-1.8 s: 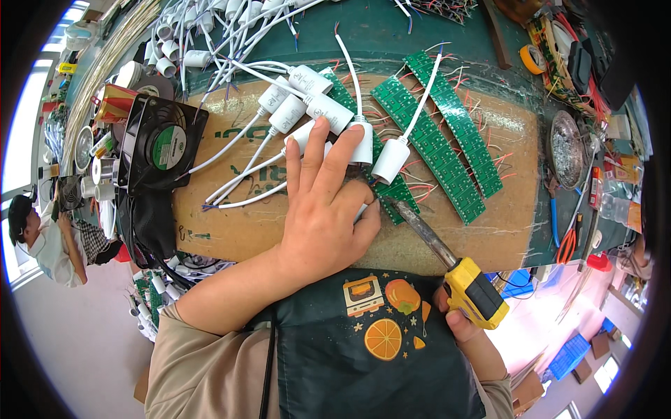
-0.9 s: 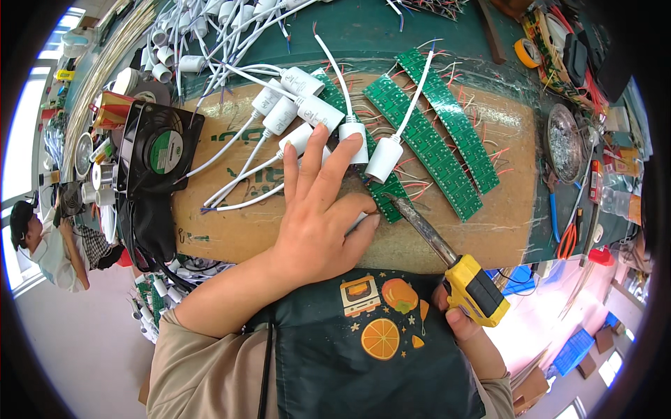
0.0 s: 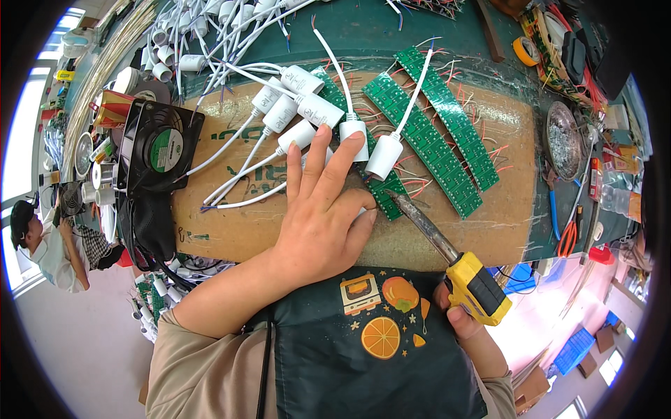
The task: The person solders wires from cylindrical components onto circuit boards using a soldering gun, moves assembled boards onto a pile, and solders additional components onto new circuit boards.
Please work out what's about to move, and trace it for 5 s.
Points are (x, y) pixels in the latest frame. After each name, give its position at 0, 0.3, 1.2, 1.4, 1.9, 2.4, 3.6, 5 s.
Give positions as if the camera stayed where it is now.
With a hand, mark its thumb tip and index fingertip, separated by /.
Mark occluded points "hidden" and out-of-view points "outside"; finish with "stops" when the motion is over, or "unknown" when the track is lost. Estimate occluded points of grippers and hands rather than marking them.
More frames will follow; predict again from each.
yellow soldering gun: (469, 278) (469, 278) (461, 278) (461, 279) (469, 279) (509, 261) (507, 243) (468, 290)
white cylindrical component with cable: hidden hidden hidden hidden hidden outside (354, 22) (272, 255)
left hand: (364, 216)/(361, 209) (361, 212)/(359, 207) (360, 203)/(359, 200) (360, 204)/(360, 199) (359, 202)/(358, 200) (331, 164)/(320, 136) (347, 30)/outside (364, 218)/(371, 209)
right hand: (442, 313)/(444, 302) (442, 312)/(444, 301) (440, 308)/(442, 304) (442, 309)/(442, 304) (444, 312)/(441, 301) (483, 302)/(482, 247) (486, 288)/(480, 232) (441, 317)/(446, 316)

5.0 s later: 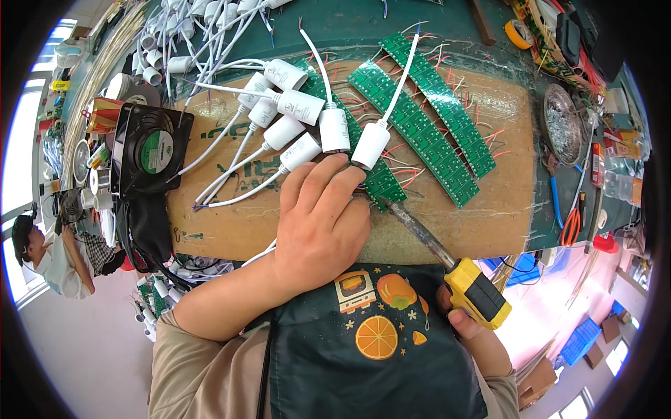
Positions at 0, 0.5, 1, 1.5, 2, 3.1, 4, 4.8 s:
yellow soldering gun: (469, 283) (466, 281) (471, 281) (473, 283) (471, 280) (469, 278) (577, 223) (466, 294)
right hand: (441, 312)/(447, 310) (442, 311)/(447, 310) (449, 315)/(448, 308) (451, 315)/(451, 309) (449, 313)/(449, 306) (445, 310)/(445, 307) (548, 248)/(553, 212) (435, 333)/(437, 295)

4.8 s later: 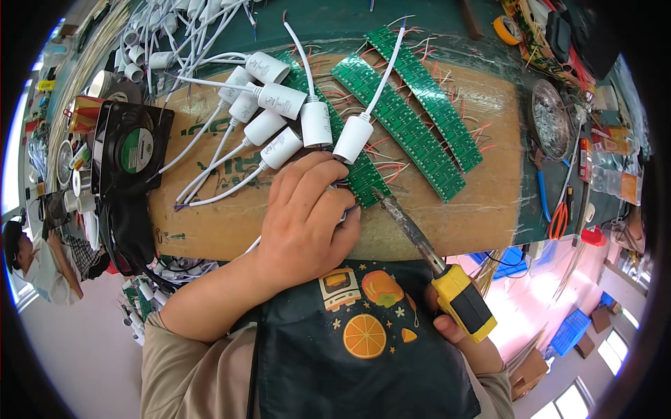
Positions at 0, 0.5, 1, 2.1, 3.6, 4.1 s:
yellow soldering gun: (455, 289) (454, 289) (452, 286) (572, 205) (568, 161) (568, 161)
green circuit board strip with white cylinders attached: (327, 128) (327, 128) (327, 128) (327, 128) (328, 123) (242, 283)
white cylindrical component with cable: hidden hidden hidden hidden (316, 163) (229, 333)
white cylindrical component with cable: (254, 244) (253, 244) (253, 244) (254, 245) (325, 187) (254, 361)
left hand: (344, 208)/(348, 198) (342, 211)/(348, 203) (343, 209)/(349, 201) (339, 210)/(342, 206) (245, 168)/(244, 137) (98, 280)/(73, 271)
right hand: (425, 330)/(425, 290) (424, 327)/(422, 291) (428, 322)/(427, 290) (566, 234)/(541, 202) (481, 197)/(502, 165) (492, 178)/(497, 151)

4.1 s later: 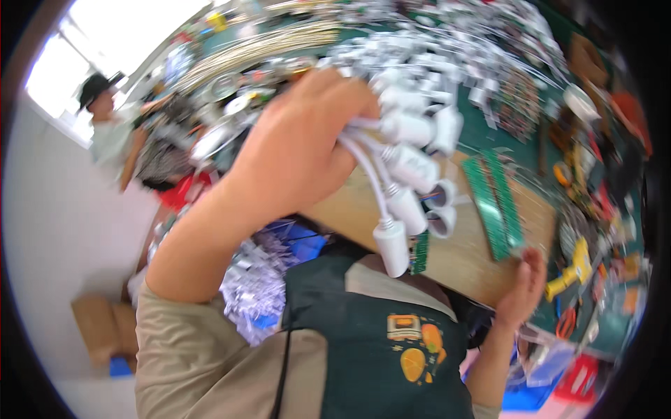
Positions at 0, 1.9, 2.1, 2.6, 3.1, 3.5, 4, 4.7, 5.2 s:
yellow soldering gun: (579, 262) (579, 262) (579, 262) (579, 262) (579, 262) (579, 262) (579, 262) (579, 262) (594, 276)
green circuit board strip with red wires: (485, 207) (485, 207) (485, 207) (485, 207) (467, 217) (458, 208) stops
green circuit board strip with red wires: (504, 199) (504, 199) (504, 199) (504, 199) (483, 200) (478, 197) stops
white cylindrical component with cable: (445, 96) (445, 96) (445, 96) (445, 96) (445, 96) (447, 93) (440, 114) (428, 153) (421, 155)
left hand: (349, 134)/(362, 114) (172, 217)/(167, 202) (186, 193)/(184, 175) (470, 222)/(490, 186) (477, 237)/(500, 203) (461, 128)/(464, 112) (466, 107)/(478, 96) (427, 170)/(433, 160) (422, 171)/(432, 161)
right hand: (525, 267)/(533, 251) (530, 269)/(534, 254) (514, 267)/(523, 250) (506, 273)/(518, 256) (498, 273)/(511, 255) (500, 273)/(513, 257) (497, 273)/(512, 257) (565, 316)/(560, 317) (573, 294)/(573, 272)

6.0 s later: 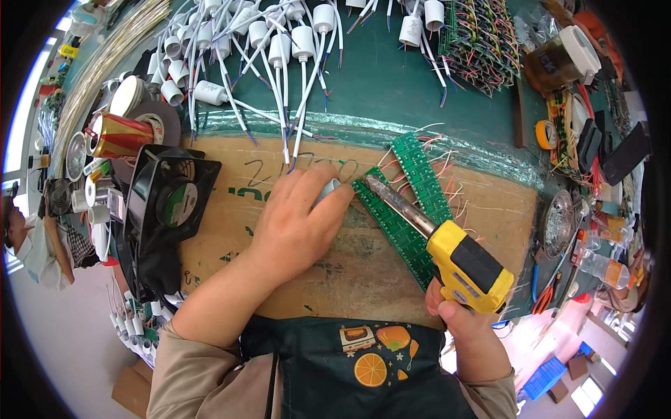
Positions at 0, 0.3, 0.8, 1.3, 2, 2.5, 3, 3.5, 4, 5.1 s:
yellow soldering gun: (455, 253) (454, 254) (455, 252) (470, 255) (458, 257) (473, 262) (523, 276) (517, 270) (520, 271) (515, 268)
white cylindrical component with cable: (323, 18) (323, 18) (323, 18) (323, 18) (323, 18) (323, 18) (323, 18) (323, 18) (377, 52) (345, 216)
left hand: (336, 203)/(345, 191) (339, 204)/(346, 191) (336, 206)/(346, 192) (338, 204)/(347, 191) (335, 205)/(347, 191) (338, 207)/(349, 191) (337, 203)/(348, 190) (310, 103)/(303, 80) (303, 171)/(304, 136) (343, 237)/(359, 211)
right hand: (437, 307)/(436, 295) (436, 301)/(434, 292) (438, 299)/(435, 285) (455, 308)/(445, 259) (441, 305)/(435, 296) (458, 317)/(444, 265) (503, 310)/(501, 264) (496, 305)/(493, 260) (498, 306)/(495, 261) (491, 320)/(484, 264)

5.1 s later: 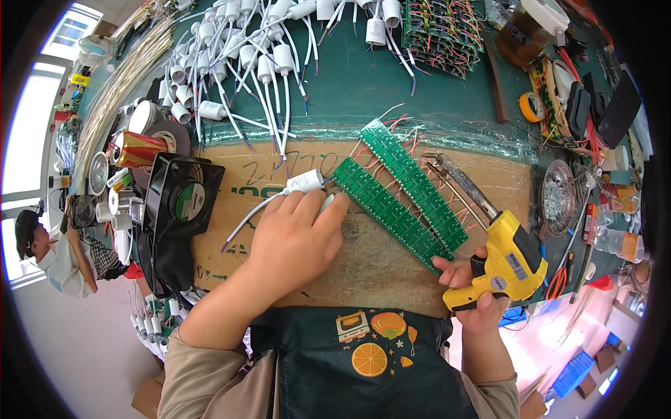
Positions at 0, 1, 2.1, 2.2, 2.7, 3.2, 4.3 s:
yellow soldering gun: (508, 243) (450, 266) (434, 254) (434, 253) (443, 257) (441, 254) (447, 256)
left hand: (331, 224)/(342, 199) (328, 211)/(341, 194) (329, 210)/(341, 193) stops
right hand: (486, 300)/(477, 243) (436, 321)/(425, 287) (412, 302)/(415, 269) (413, 302)/(416, 269) (420, 308)/(422, 264) stops

